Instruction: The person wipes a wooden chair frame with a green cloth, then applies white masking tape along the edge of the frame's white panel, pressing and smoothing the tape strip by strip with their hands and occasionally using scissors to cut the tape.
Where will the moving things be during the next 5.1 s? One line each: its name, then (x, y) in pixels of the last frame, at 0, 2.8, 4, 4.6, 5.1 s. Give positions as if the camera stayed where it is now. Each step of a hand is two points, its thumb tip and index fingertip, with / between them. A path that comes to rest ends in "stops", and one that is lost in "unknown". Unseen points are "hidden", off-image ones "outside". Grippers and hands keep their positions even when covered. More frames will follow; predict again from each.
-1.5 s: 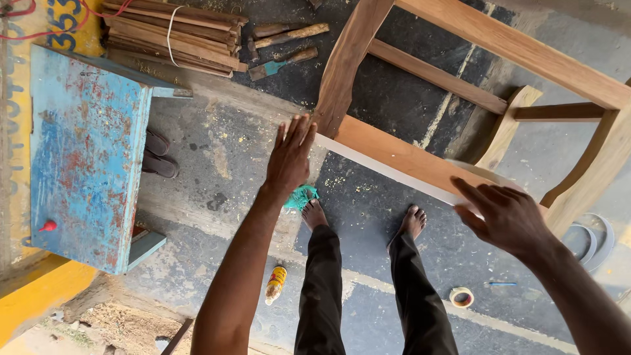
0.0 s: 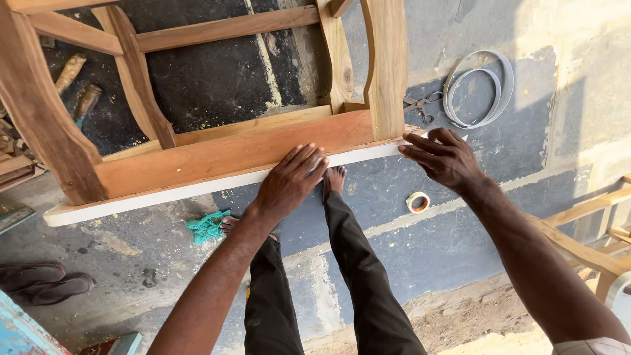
white edge banding strip: (237, 181) (304, 158) (293, 159) (294, 158) (284, 156)
left hand: (315, 178)/(324, 160) (143, 157)/(87, 141) (133, 225)/(109, 207) (137, 213)/(119, 201) (301, 203)/(287, 165)
right hand: (412, 160)/(399, 147) (426, 145)/(423, 141) (429, 147)/(424, 147) (428, 154)/(422, 149) (438, 151)/(431, 144)

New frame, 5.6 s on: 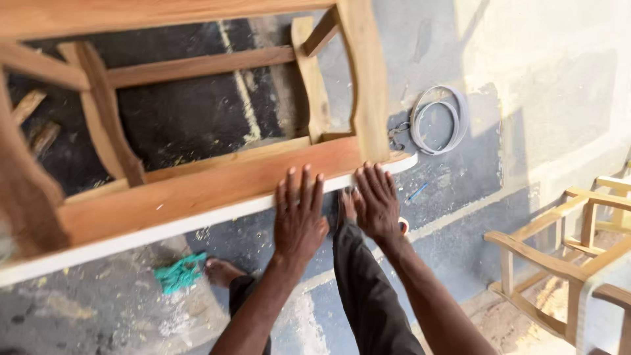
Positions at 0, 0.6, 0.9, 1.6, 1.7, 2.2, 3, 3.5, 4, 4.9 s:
roll of masking tape: (403, 227) (403, 227) (386, 232) (288, 268) (230, 278) (221, 248) (161, 245) (168, 244) hidden hidden
white edge banding strip: (222, 214) (311, 204) (291, 215) (226, 165) stops
left hand: (318, 217)/(316, 176) (361, 212)/(368, 180) (355, 215)/(360, 186) (272, 318)/(251, 260) (229, 322)/(189, 267) (210, 293)/(128, 253) (121, 298)/(24, 305) (130, 273)/(68, 260) (53, 215)/(79, 212) (84, 190)/(99, 185)
right hand: (357, 195)/(360, 172) (404, 233)/(408, 227) (382, 223)/(384, 225) (309, 275)/(294, 248) (277, 264)/(254, 244) (213, 223)/(207, 218) (147, 227)/(147, 221) (126, 242)/(122, 230) (39, 188)/(54, 183) (59, 201)/(66, 186)

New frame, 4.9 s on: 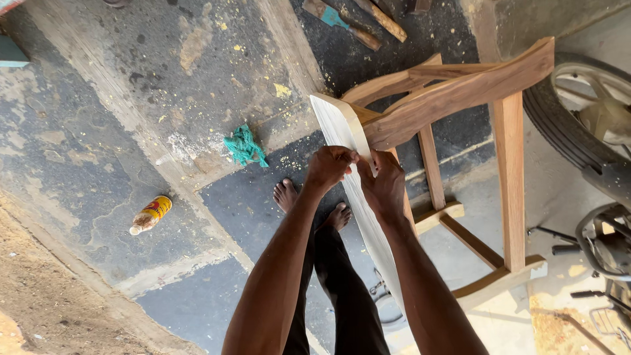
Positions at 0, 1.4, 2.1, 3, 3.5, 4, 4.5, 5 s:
roll of masking tape: hidden hidden (347, 164) hidden hidden (363, 146) (330, 164) (339, 161)
left hand: (358, 154)/(357, 159) (355, 137)/(349, 144) (343, 132)/(344, 129) (359, 136)/(356, 143) (365, 133)/(364, 144) (371, 122)/(375, 134) (339, 155)/(326, 142) (363, 127)/(356, 124)
right hand: (362, 155)/(369, 154) (367, 123)/(366, 133) (358, 129)/(374, 133) (379, 121)/(384, 131) (385, 136)/(384, 135) (368, 114)/(376, 126) (366, 133)/(392, 112) (369, 111)/(376, 119)

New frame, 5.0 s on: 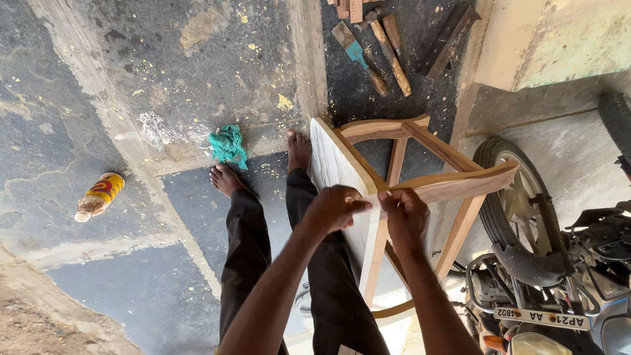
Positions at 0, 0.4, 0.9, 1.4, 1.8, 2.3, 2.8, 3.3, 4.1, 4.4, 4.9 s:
roll of masking tape: (333, 216) (340, 217) (350, 215) (331, 243) (264, 238) (234, 268) (253, 267) (335, 246) (340, 213) (345, 231) (350, 229)
left hand: (370, 207)/(360, 194) (366, 188)/(359, 198) (372, 183)/(366, 202) (318, 210)/(324, 216) (269, 238)/(268, 226) (237, 268)/(240, 259) (256, 265)/(260, 256) (330, 261)/(321, 212) (362, 189)/(362, 200) (362, 202)/(363, 213) (362, 201)/(361, 210)
right hand: (378, 194)/(379, 198) (374, 184)/(375, 188) (379, 184)/(375, 189) (359, 193)/(380, 187) (398, 182)/(405, 160) (394, 173)/(401, 135) (394, 171)/(399, 133) (357, 245)/(358, 239) (377, 180)/(379, 187) (377, 203)/(375, 206) (362, 194)/(370, 201)

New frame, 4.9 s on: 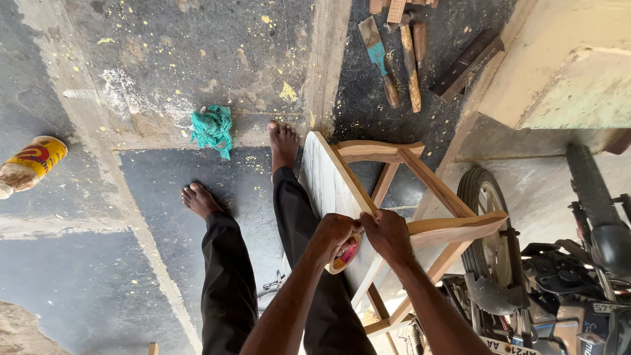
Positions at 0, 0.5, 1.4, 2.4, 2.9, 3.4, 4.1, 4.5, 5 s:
roll of masking tape: (344, 251) (298, 240) hidden hidden (305, 299) hidden hidden (290, 279) (290, 304)
left hand: (361, 221)/(359, 232) (305, 241)/(308, 225) (342, 284)/(338, 279) (328, 250)/(328, 252) (305, 298)/(306, 265) (332, 294)/(326, 289) (326, 266)/(320, 263) (306, 254)/(305, 260) (293, 309)/(293, 273)
right hand: (364, 215)/(369, 223) (373, 228)/(402, 207) (357, 274)/(357, 275) (342, 262)/(351, 256) (343, 296)/(352, 276) (344, 283)/(345, 285) (338, 262)/(337, 259) (330, 264)/(341, 266) (333, 291)/(352, 276)

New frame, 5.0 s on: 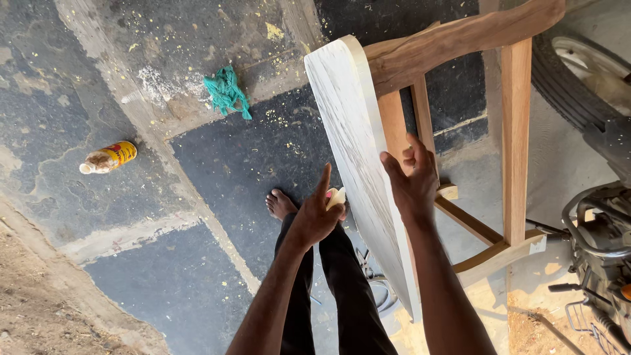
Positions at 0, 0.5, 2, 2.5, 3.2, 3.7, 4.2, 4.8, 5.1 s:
roll of masking tape: (335, 200) hidden (358, 218) hidden hidden (319, 207) (377, 239) hidden hidden
left hand: (341, 207)/(324, 162) (381, 193)/(371, 195) (363, 230)/(341, 182) (383, 192)/(376, 196) (377, 177)/(373, 185) (330, 207)/(325, 197) (391, 247)/(378, 219) (377, 194)/(370, 195) (381, 191)/(376, 195)
right hand: (374, 162)/(396, 145) (392, 178)/(397, 184) (386, 208)/(387, 191) (396, 178)/(398, 184) (390, 167)/(389, 168) (365, 182)/(394, 164) (394, 231)/(398, 234) (389, 181)/(389, 185) (391, 184)/(389, 184)

